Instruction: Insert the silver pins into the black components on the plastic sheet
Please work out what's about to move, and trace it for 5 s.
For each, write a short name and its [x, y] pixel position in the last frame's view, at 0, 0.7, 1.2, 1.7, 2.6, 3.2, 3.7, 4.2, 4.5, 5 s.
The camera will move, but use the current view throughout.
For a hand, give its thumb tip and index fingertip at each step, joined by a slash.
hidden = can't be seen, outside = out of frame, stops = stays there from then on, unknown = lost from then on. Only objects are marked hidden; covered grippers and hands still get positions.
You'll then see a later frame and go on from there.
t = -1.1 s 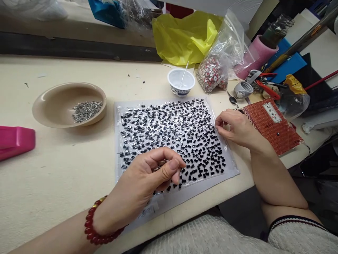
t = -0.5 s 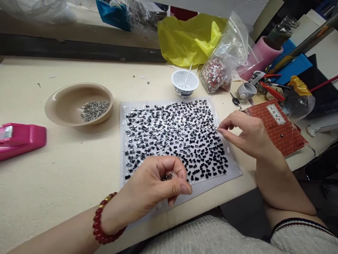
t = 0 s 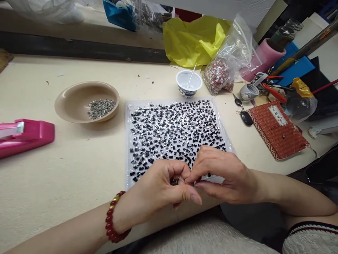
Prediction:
handful of silver pins: [175, 181] [171, 176] [172, 152] hidden hidden [176, 169] [174, 165] [172, 162] [173, 162] [175, 164]
left hand: [202, 198]/[191, 197] [199, 184]/[186, 191] [183, 148]/[187, 152] [181, 144]/[175, 170] [185, 150]/[182, 168] [199, 170]/[191, 179] [192, 158]/[198, 166] [193, 157]/[194, 164] [191, 157]/[195, 162] [194, 158]/[192, 160]
right hand: [196, 184]/[191, 186] [192, 181]/[194, 179] [212, 129]/[212, 132] [211, 129]/[210, 133] [210, 129]/[210, 132] [200, 174]/[200, 171] [213, 138]/[214, 143] [212, 128]/[212, 131] [211, 128]/[212, 132] [203, 158]/[202, 156]

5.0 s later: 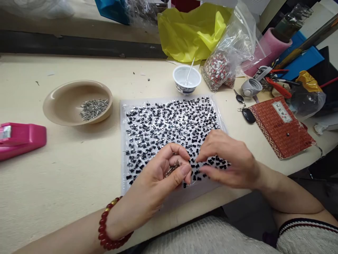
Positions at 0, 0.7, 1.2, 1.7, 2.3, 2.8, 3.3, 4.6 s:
handful of silver pins: [172, 169] [169, 171] hidden hidden hidden [141, 176] [130, 146] hidden
left hand: [192, 161]/[190, 163] [193, 167]/[193, 179] [185, 160]/[164, 195] [185, 157]/[179, 178] [160, 136]/[150, 143] [169, 172]/[159, 178] [143, 142]/[148, 140] [156, 149]/[157, 165]
right hand: [202, 161]/[200, 159] [220, 125]/[221, 129] [217, 127]/[216, 131] [218, 127]/[217, 129] [218, 132]/[219, 135] [167, 170]/[169, 172] [191, 135]/[191, 139] [192, 136]/[194, 141]

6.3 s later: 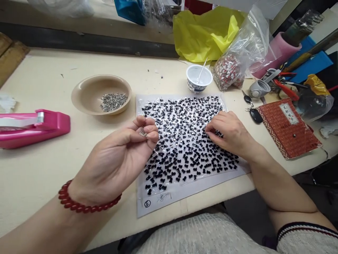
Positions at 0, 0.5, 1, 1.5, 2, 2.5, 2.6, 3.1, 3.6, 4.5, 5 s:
handful of silver pins: [143, 133] hidden hidden hidden [171, 166] hidden hidden hidden [161, 153] [171, 166] [170, 162]
left hand: [147, 139]/[141, 120] [156, 133]/[160, 124] [169, 136]/[177, 136] [188, 151]/[180, 162] [195, 170]/[186, 173] [189, 154]/[192, 160] [183, 147]/[190, 149] [179, 144]/[181, 153] [182, 147]/[178, 156] [195, 166]/[190, 173] [180, 145]/[172, 170]
right hand: [209, 129]/[209, 133] [207, 130]/[208, 133] [207, 132]/[210, 132] [199, 155]/[204, 152] [194, 172]/[194, 172] [209, 144]/[210, 151] [216, 127]/[217, 133] [215, 131]/[214, 135] [213, 131]/[213, 135] [211, 143]/[212, 146] [218, 127]/[218, 130]

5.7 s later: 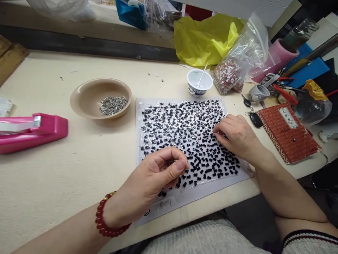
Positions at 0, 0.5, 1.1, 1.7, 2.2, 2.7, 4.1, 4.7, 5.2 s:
left hand: [189, 159]/[185, 170] [193, 168]/[189, 178] [189, 167]/[185, 177] [189, 161]/[186, 173] [191, 164]/[190, 174] [183, 154]/[182, 175] [189, 159]/[198, 162] [182, 153]/[189, 166] [188, 158]/[187, 172]
right hand: [216, 131]/[217, 134] [204, 170]/[206, 169] [188, 175]/[190, 177] [194, 177]/[194, 179] [219, 134]/[218, 138] [217, 133]/[217, 137] [225, 133]/[225, 136] stops

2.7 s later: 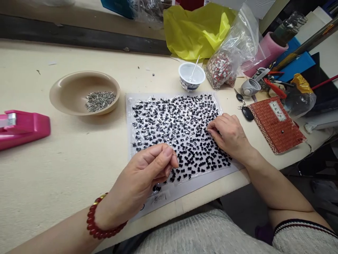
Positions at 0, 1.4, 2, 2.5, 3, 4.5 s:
white glue applicator: [194, 69] [194, 69] [194, 69] [194, 69] [194, 69] [241, 123]
left hand: [175, 148]/[175, 169] [181, 153]/[191, 156] [174, 147]/[181, 160] [180, 152]/[180, 166] [181, 153]/[184, 156] [177, 147]/[178, 159]
right hand: [210, 128]/[211, 131] [217, 127]/[217, 130] [218, 125]/[217, 128] [217, 127]/[216, 130] [216, 127]/[216, 130] [244, 119]/[226, 125]

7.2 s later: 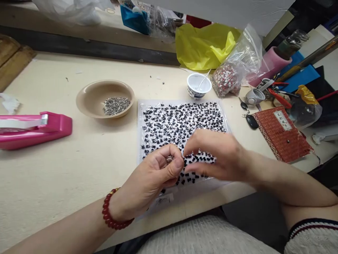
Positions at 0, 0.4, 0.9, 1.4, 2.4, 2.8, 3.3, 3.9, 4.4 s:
handful of silver pins: [169, 160] [174, 170] [168, 162] hidden hidden [177, 174] [179, 181] [176, 158] hidden
left hand: [187, 156]/[179, 168] [192, 169]/[181, 179] [187, 160]/[182, 170] [183, 154]/[179, 171] [185, 153]/[180, 169] [198, 179]/[189, 184] [201, 188]/[190, 192] [187, 156]/[191, 159] [191, 160]/[194, 170]
right hand: [188, 156]/[188, 154] [192, 177]/[193, 178] [221, 132]/[220, 134] [217, 136]/[216, 139] [215, 136]/[215, 139] [211, 175]/[207, 172] [200, 192]/[199, 194] [219, 132]/[219, 134] [216, 133]/[217, 136]

